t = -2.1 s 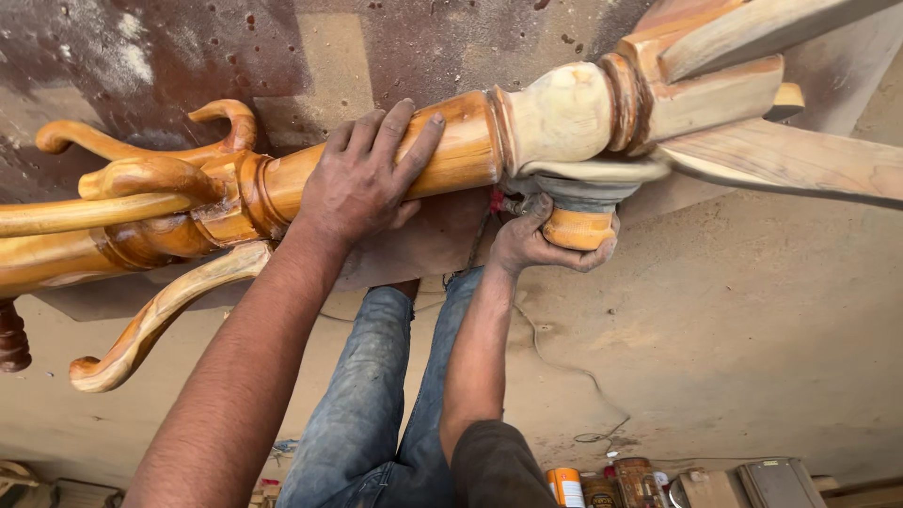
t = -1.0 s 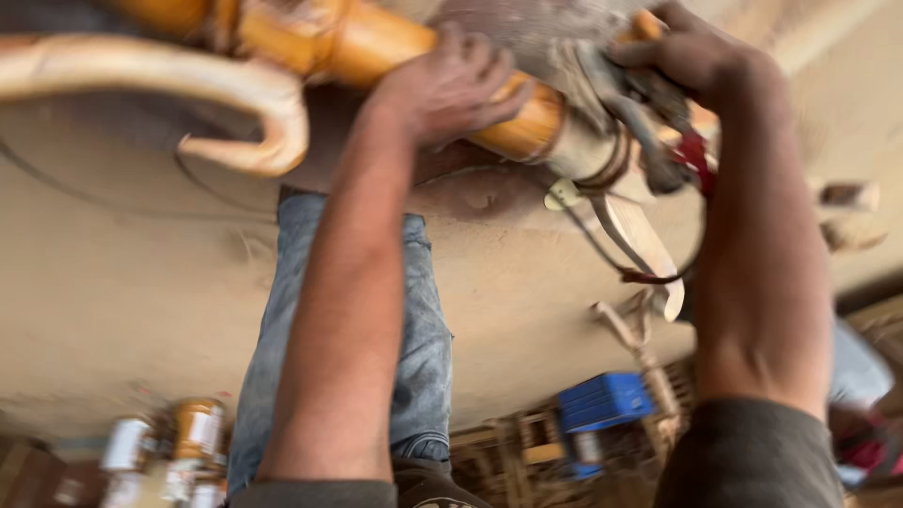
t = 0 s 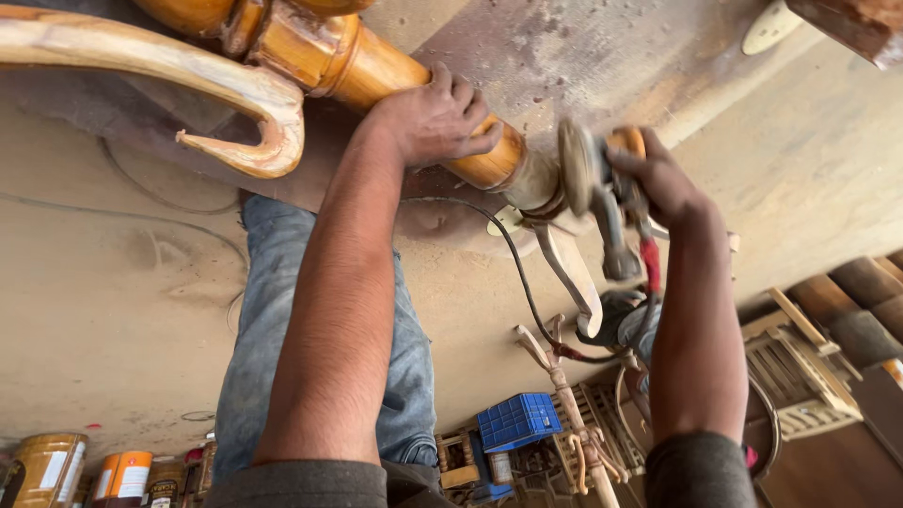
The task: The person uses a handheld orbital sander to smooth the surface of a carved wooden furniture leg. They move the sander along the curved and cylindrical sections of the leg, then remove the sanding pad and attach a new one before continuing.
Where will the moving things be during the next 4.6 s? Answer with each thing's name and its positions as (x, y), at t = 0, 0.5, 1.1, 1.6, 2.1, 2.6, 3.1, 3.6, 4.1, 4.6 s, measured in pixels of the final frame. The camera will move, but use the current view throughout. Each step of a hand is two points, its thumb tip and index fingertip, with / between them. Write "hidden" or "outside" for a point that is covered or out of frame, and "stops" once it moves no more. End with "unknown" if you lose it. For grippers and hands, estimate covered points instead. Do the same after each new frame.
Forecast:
handheld orbital sander: (604, 172) (562, 202) (500, 251) (439, 231) (465, 152) (436, 59) (483, 179) (435, 203) (502, 159) (521, 154)
worn pale sanding disc: (570, 165) (528, 193) (484, 216) (439, 186) (486, 116) (409, 48) (427, 118) (442, 176) hidden hidden
left hand: (443, 130)/(500, 122) (454, 141)/(496, 123) (426, 149)/(488, 124) (391, 247)/(414, 195) (453, 235)/(484, 136) (534, 70)/(497, 13) (536, 141)/(528, 58) (446, 273)/(490, 228) (605, 88)/(569, 61) (612, 84)/(584, 7)
right hand: (609, 149)/(608, 129) (558, 200)/(601, 155) (480, 272)/(535, 249) (412, 239)/(476, 242) (413, 171)/(467, 163) unknown

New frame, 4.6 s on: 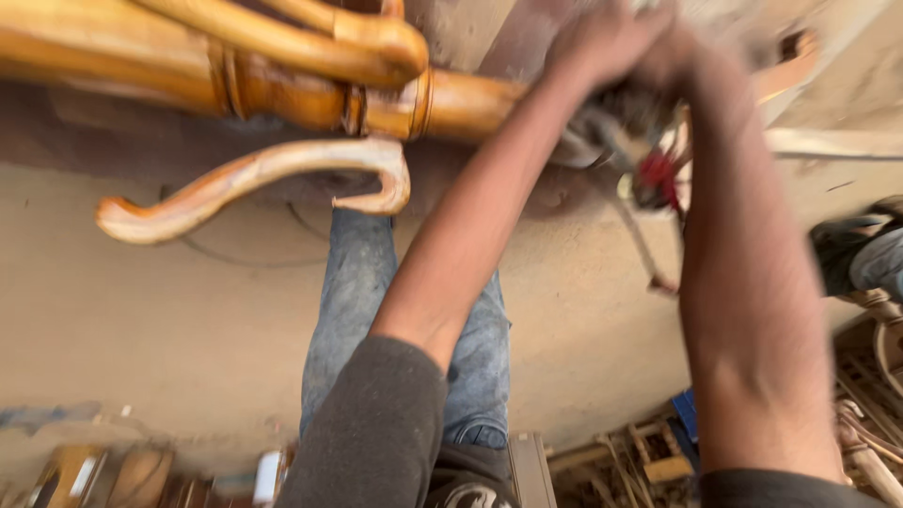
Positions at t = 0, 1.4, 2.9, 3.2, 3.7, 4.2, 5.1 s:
handheld orbital sander: (617, 116) (877, 430) (523, 243) (502, 250) (490, 229) (479, 230) (511, 254)
worn pale sanding disc: hidden outside (536, 227) (513, 237) (508, 210) (496, 212) (558, 248)
left hand: (694, 9)/outside (519, 251)/(514, 236) (495, 299)/(474, 276) (474, 307)/(457, 280) (471, 293)/(451, 275) (465, 292)/(444, 274) (476, 309)/(460, 291)
right hand: (620, 46)/(654, 3) outside (564, 235)/(552, 224) (543, 236)/(536, 226) (487, 254)/(507, 221) (477, 244)/(495, 219) (586, 261)/(584, 254)

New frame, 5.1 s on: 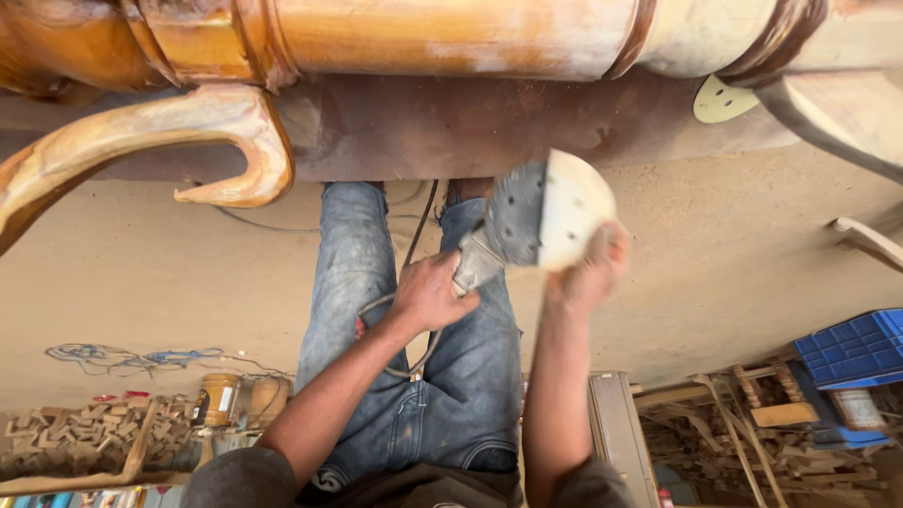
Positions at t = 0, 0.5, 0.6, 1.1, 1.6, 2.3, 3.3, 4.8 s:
handheld orbital sander: (515, 223) (477, 206) (473, 193) (456, 188) (460, 182) (476, 175) (482, 155) (478, 184)
worn pale sanding disc: (576, 212) (603, 230) (459, 50) hidden hidden hidden hidden hidden
fresh yellow sanding disc: (724, 99) (724, 99) (724, 99) hidden hidden (531, 225) (718, 337) (500, 147)
left hand: (471, 294)/(454, 272) (450, 281)/(437, 255) (446, 280)/(435, 251) (443, 267)/(429, 253) (449, 265)/(435, 246) (452, 263)/(441, 239) (454, 234)/(439, 205) (456, 238)/(440, 217)
right hand: (613, 227)/(612, 217) (675, 223)/(653, 206) (536, 239)/(528, 204) (746, 77)/(738, 73) (762, 81)/(746, 76) (564, 248)/(562, 231) (681, 291)/(676, 271) (543, 179)/(546, 158)

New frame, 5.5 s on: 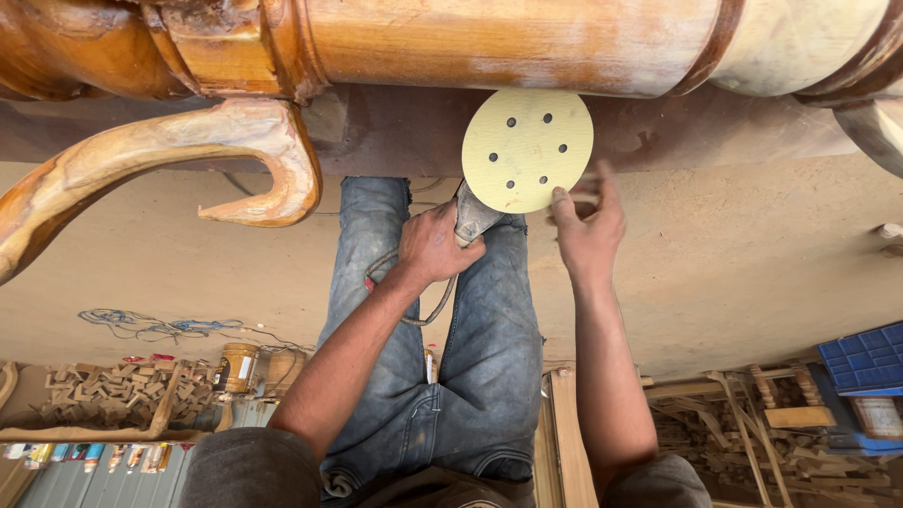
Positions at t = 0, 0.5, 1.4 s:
handheld orbital sander: (501, 183) (515, 178) (500, 150)
fresh yellow sanding disc: (526, 150) (539, 154) (519, 122)
left hand: (476, 239)/(460, 214) (492, 246)/(466, 214) (479, 225)/(463, 189)
right hand: (562, 192)/(603, 160) (494, 420)/(490, 362) (506, 458)/(502, 436)

